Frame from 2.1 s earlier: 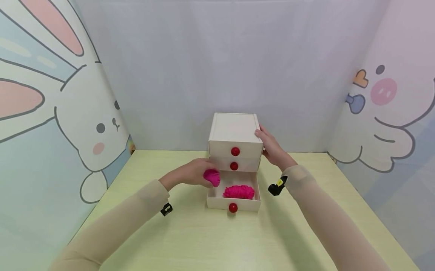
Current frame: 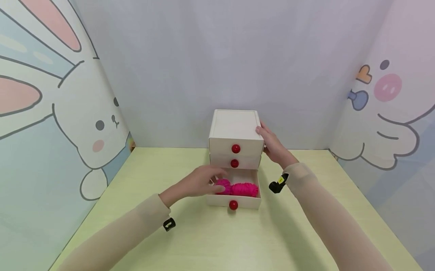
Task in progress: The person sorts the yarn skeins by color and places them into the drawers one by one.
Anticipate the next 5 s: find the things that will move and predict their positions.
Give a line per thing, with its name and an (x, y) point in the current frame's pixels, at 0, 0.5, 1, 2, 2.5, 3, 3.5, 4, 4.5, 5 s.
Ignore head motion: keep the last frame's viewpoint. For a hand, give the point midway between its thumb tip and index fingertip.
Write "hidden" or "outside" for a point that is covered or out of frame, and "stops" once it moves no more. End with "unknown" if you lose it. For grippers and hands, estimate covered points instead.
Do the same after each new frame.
small magenta yarn skein: (223, 186) (223, 186) (223, 186) (223, 186) (223, 182) (222, 176) (223, 172) hidden hidden hidden
white drawer with red knob: (234, 195) (234, 195) (234, 195) (234, 195) (234, 190) (233, 185) (233, 180) (234, 176) stops
left hand: (226, 187) (223, 202) (227, 213) (239, 208) (238, 202) (237, 194) (237, 187) (237, 182) stops

